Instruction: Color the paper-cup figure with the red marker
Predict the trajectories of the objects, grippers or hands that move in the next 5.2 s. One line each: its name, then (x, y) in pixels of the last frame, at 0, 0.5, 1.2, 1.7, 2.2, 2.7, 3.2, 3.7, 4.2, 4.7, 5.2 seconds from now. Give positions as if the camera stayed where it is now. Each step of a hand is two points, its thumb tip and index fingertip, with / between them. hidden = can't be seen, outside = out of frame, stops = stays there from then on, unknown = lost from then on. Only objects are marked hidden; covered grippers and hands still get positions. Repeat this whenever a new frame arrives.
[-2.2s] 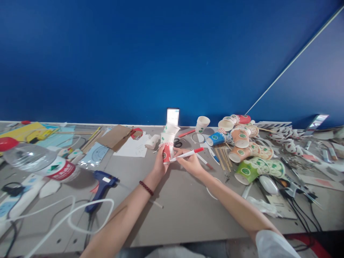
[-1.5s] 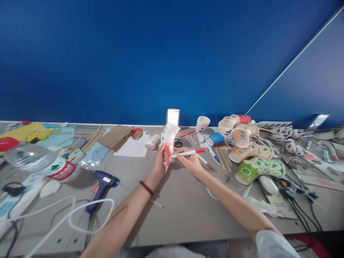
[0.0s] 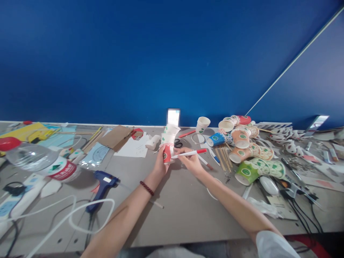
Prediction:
right hand: (177, 157)/(177, 157) (177, 156)/(177, 157) (177, 158)/(178, 160) (176, 157)/(178, 160) (179, 153)/(180, 155) (182, 149)/(182, 150) (180, 150)/(180, 150) (179, 152)/(181, 153) (178, 157)/(180, 158) (176, 160)/(178, 163) (179, 151)/(178, 150)

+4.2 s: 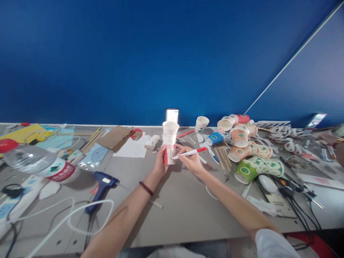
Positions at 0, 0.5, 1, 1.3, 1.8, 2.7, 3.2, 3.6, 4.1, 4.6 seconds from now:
right hand: (178, 156)/(179, 158) (175, 160)/(177, 162) (178, 150)/(178, 150) (178, 150)/(178, 149) (179, 150)/(178, 149) (179, 149)/(178, 148) (180, 149)/(180, 149) (180, 149)/(180, 149) (180, 149)/(181, 150) (181, 149)/(183, 150)

